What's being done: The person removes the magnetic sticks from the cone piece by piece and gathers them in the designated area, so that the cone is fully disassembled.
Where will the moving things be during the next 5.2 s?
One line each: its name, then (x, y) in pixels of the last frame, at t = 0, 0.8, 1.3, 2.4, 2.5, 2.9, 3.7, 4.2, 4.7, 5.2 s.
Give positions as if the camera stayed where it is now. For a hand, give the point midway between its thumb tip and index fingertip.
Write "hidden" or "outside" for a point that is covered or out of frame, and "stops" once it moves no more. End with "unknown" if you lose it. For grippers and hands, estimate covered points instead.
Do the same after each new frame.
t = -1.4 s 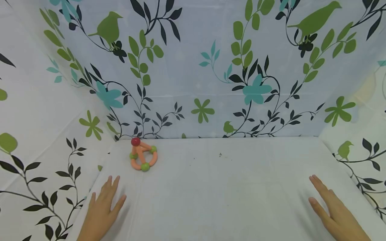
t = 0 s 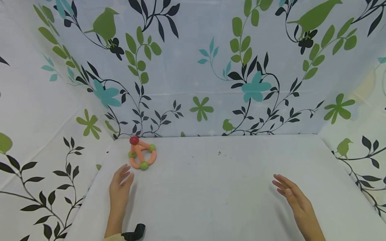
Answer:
orange and green magnetic cone frame: (142, 155) (143, 154) (144, 153) (150, 159) (151, 160) (157, 162) (169, 167) (181, 171) (193, 176) (205, 180)
red magnetic ball: (134, 141) (134, 141) (135, 140) (142, 145) (143, 145) (148, 147) (161, 151) (173, 154) (188, 160) (201, 165)
straight orange magnetic stick: (139, 153) (140, 154) (141, 153) (147, 157) (147, 158) (152, 160) (163, 165) (174, 169) (186, 174) (198, 178)
left hand: (127, 168) (134, 161) (139, 157) (146, 160) (147, 161) (150, 164) (162, 169) (172, 173) (184, 177) (195, 182)
right hand: (278, 182) (255, 180) (238, 180) (224, 183) (224, 183) (223, 183) (217, 180) (210, 179) stops

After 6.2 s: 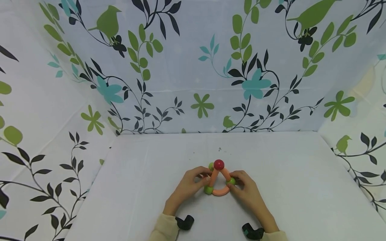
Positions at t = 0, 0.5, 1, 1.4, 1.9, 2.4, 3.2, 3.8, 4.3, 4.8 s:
red magnetic ball: (219, 165) (219, 165) (219, 165) (219, 165) (219, 165) (219, 166) (219, 166) (217, 166) (216, 164) (204, 157)
left hand: (208, 175) (215, 163) (219, 166) (219, 166) (219, 166) (218, 166) (219, 167) (217, 166) (216, 165) (205, 158)

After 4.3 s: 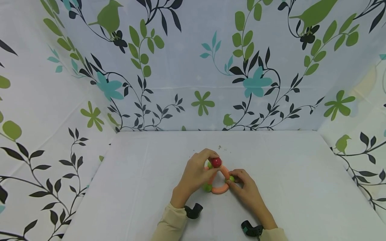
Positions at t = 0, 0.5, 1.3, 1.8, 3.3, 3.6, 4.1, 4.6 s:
red magnetic ball: (216, 162) (204, 155) (194, 156) (190, 159) stops
left hand: (216, 163) (205, 156) (195, 156) (191, 159) (189, 160) (187, 160) (201, 173) (207, 181)

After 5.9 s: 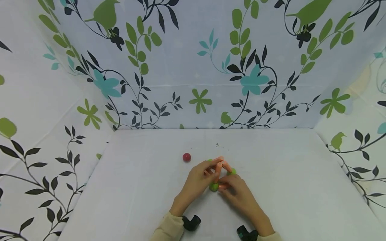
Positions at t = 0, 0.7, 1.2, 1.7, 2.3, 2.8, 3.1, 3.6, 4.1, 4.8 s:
straight orange magnetic stick: (218, 173) (217, 172) (216, 172) (213, 171) (209, 170) (209, 174) (204, 180) (197, 184) (199, 183) (200, 180)
left hand: (217, 166) (217, 167) (216, 167) (213, 165) (206, 164) (207, 172) (202, 179) (191, 183) (193, 181) (194, 179)

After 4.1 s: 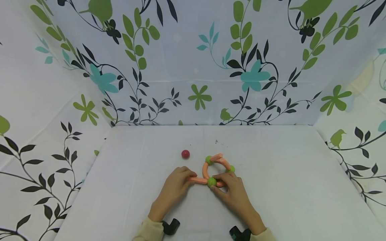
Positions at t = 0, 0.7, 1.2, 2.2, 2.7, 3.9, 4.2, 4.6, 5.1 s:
straight orange magnetic stick: (198, 180) (199, 177) (203, 180) (204, 184) (205, 185) (188, 173) (186, 163) (183, 156) (175, 152)
left hand: (192, 178) (193, 176) (203, 181) (201, 183) (201, 186) (193, 174) (191, 162) (186, 155) (177, 149)

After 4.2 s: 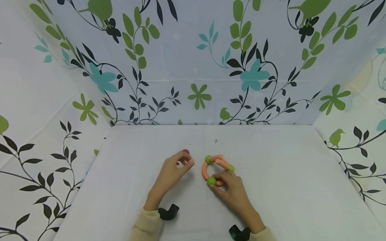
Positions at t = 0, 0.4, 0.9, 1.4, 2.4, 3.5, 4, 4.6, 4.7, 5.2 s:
straight orange magnetic stick: (186, 161) (183, 155) (175, 150) (172, 152) stops
left hand: (191, 161) (185, 154) (176, 149) (171, 142) (170, 146) (165, 149) (173, 153) (207, 177) (210, 180) (211, 177)
right hand: (208, 181) (208, 181) (209, 181) (208, 181) (209, 181) (221, 175) (224, 168) (222, 166) (222, 167) (225, 167)

